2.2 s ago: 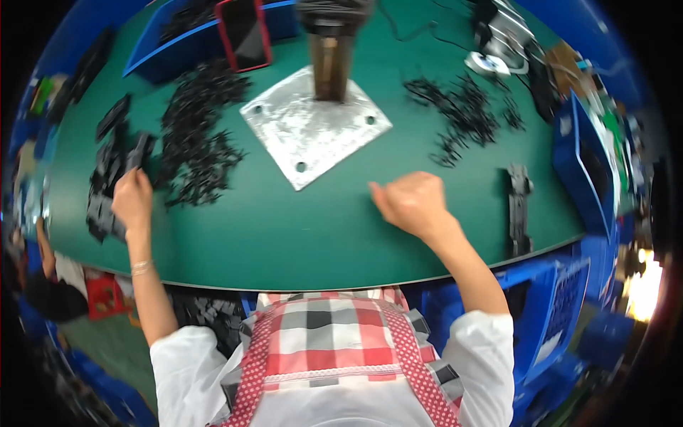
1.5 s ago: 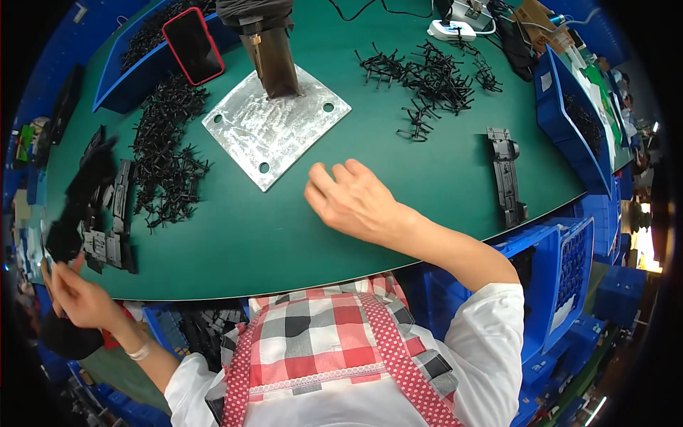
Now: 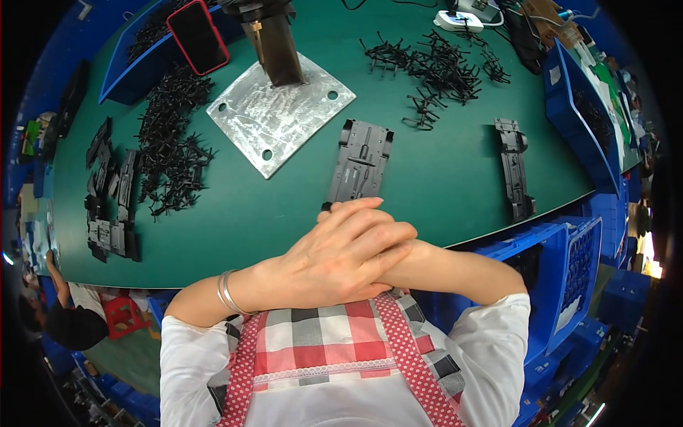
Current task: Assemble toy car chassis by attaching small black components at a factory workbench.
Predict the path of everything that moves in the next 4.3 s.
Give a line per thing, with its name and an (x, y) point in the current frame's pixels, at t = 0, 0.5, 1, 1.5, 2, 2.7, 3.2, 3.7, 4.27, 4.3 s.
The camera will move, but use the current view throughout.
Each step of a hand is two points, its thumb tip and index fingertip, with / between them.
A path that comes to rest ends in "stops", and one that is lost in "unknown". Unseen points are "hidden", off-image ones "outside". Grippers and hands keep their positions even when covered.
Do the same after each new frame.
black toy car chassis: (357, 173) (359, 198) (407, 215) (342, 207) (330, 215) (316, 224) (311, 231) stops
small black plastic axle piece: hidden hidden hidden hidden (191, 171) (253, 211) (277, 195) (301, 179) hidden hidden
left hand: (381, 289)/(412, 250) (389, 136)/(400, 122) (326, 131)/(323, 125) (188, 151)/(178, 134) (171, 179)/(174, 159) (243, 203)/(242, 182) (301, 193)/(311, 172) (285, 192)/(283, 180) (289, 201)/(299, 178) (288, 200)/(301, 176)
right hand: (346, 271)/(338, 261) (365, 175)/(398, 139) (422, 194)/(437, 163) (352, 202)/(380, 145) (335, 197)/(345, 158) (321, 205)/(334, 159) (309, 211)/(323, 169) (312, 210)/(329, 166) (315, 201)/(335, 169) (315, 201)/(335, 169)

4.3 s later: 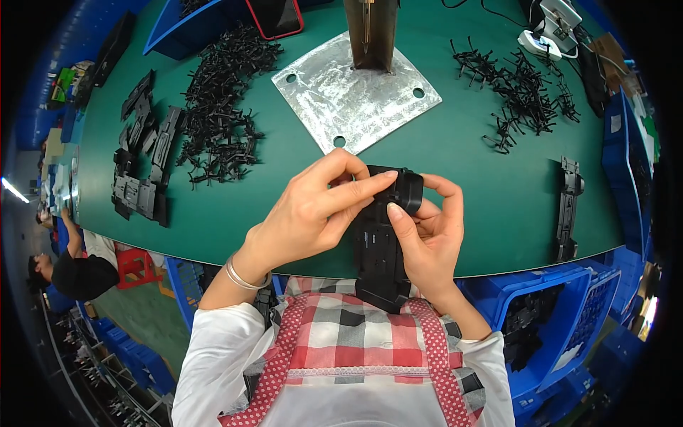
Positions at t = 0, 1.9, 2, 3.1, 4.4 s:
black toy car chassis: (382, 237) (396, 195) (391, 189) (377, 153) (391, 148)
left hand: (363, 201)/(387, 180) (390, 195)/(383, 131) (396, 195)/(384, 129) (341, 77)/(372, 78) (345, 66)/(377, 68)
right hand: (394, 209)/(419, 178) (386, 193)/(428, 145) (376, 197)/(420, 140) (416, 88)/(403, 83) (418, 58)/(414, 57)

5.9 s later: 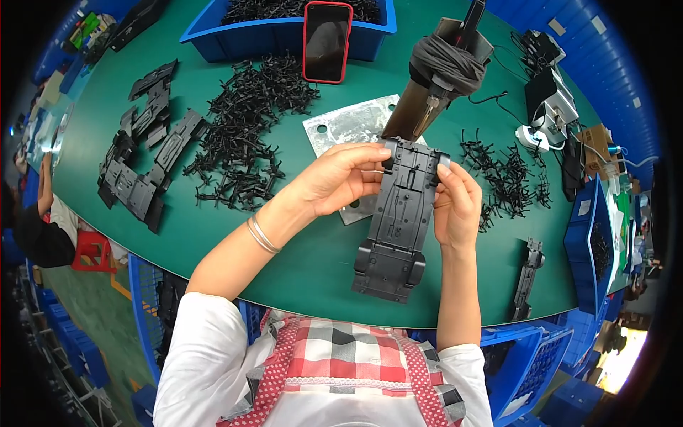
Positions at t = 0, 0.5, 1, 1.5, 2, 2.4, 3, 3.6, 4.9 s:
black toy car chassis: (400, 217) (392, 216) (386, 213) (389, 216) (385, 216) (385, 215) (377, 218) (384, 212) (409, 198)
left hand: (385, 150)/(396, 153) (370, 148)/(387, 153) (364, 143)/(382, 150) (363, 138)/(379, 149) (363, 139)/(378, 150) (369, 140)/(377, 152) (368, 148)/(380, 157) (381, 144)/(384, 152) (390, 127)/(395, 129)
right hand: (445, 166)/(431, 158) (430, 159)/(417, 152) (428, 158)/(416, 157) (431, 156)/(416, 157) (429, 157)/(415, 157) (431, 158)/(418, 154) (427, 172)/(415, 167) (435, 173)/(426, 166) (459, 145)/(447, 146)

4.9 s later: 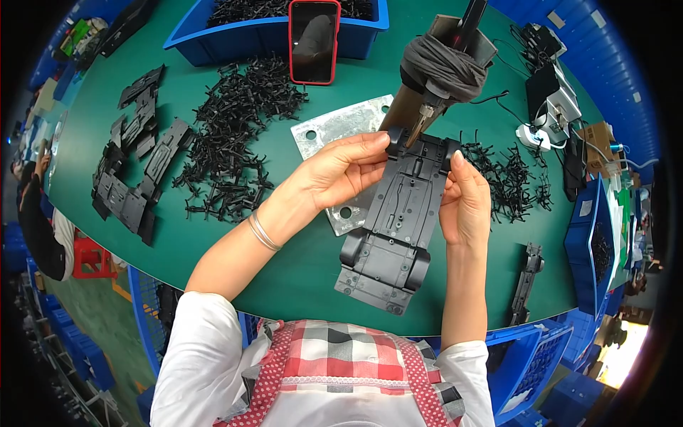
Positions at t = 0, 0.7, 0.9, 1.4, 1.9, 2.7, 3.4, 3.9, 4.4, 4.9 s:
black toy car chassis: (403, 211) (407, 212) (406, 213) (405, 217) (408, 215) (399, 216) (372, 204) (363, 196) (364, 196) (369, 193)
left hand: (384, 135)/(390, 137) (384, 136)/(396, 134) (385, 135)/(397, 134) (388, 138)/(391, 141) (389, 137)/(393, 139) (383, 139)/(389, 141) (364, 132)/(365, 128) (360, 121)/(362, 118) (361, 118)/(361, 114) (375, 110)/(371, 114)
right hand: (458, 155)/(446, 156) (459, 153)/(447, 153) (461, 154)/(449, 152) (459, 160)/(449, 160) (461, 157)/(451, 160) (455, 159)/(447, 163) (431, 157)/(418, 159) (433, 154)/(413, 152) (436, 154)/(417, 152) (435, 154)/(418, 146)

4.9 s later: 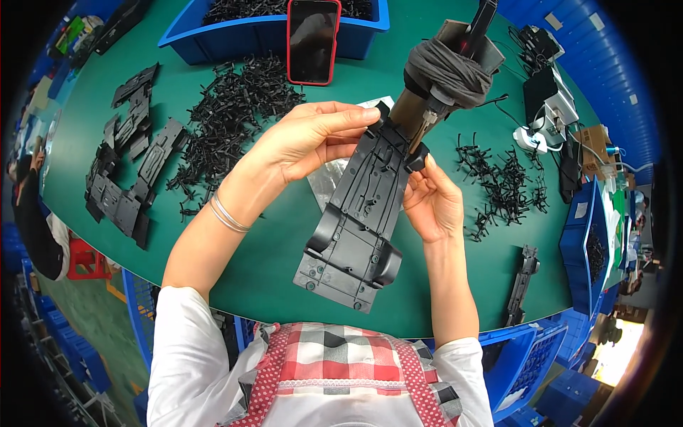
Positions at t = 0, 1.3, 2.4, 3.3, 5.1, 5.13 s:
black toy car chassis: (366, 197) (375, 218) (386, 263) (502, 290) (485, 274) (485, 274)
small black plastic axle piece: hidden hidden hidden (536, 273) (523, 270) (522, 270)
left hand: (373, 113)/(368, 117) (361, 136)/(365, 140) (365, 268)/(361, 263) (483, 223)/(486, 221) (436, 296)/(432, 293) (436, 296)/(432, 294)
right hand: (433, 158)/(415, 149) (425, 166)/(410, 159) (430, 256)/(426, 219) (509, 309)/(505, 263) (451, 307)/(477, 243) (451, 307)/(477, 242)

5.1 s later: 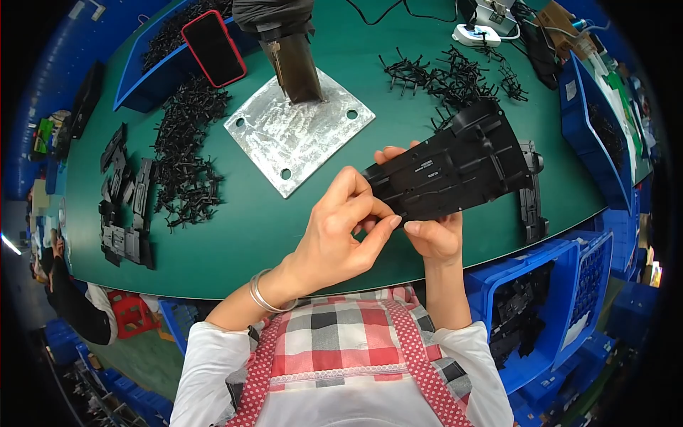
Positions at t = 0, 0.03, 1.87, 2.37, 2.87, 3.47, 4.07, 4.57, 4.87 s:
black toy car chassis: (443, 174) (442, 174) (426, 167) (423, 170) (416, 169) (403, 160) (398, 162) (406, 152) (407, 151)
small black plastic axle piece: (491, 153) (490, 153) (466, 149) (464, 149) (456, 149) (435, 116) (431, 115) (443, 112) (446, 114)
small black plastic suspension piece: hidden hidden (374, 194) (371, 196) (368, 198) (364, 202) (362, 202) (364, 196) (364, 188)
left hand: (393, 219)/(385, 217) (393, 219)/(385, 217) (366, 186)/(365, 191) (364, 192)/(366, 196) (361, 196)/(362, 199) (336, 213)/(341, 203) (339, 212)/(339, 199) (356, 223)/(352, 200) (354, 215)/(356, 185)
right hand: (416, 227)/(414, 142) (415, 226)/(415, 141) (383, 195)/(384, 156) (381, 199)/(382, 159) (377, 199)/(375, 166) (379, 178)/(374, 151) (374, 178)/(370, 151) (375, 172)/(374, 145) (376, 165)/(371, 146)

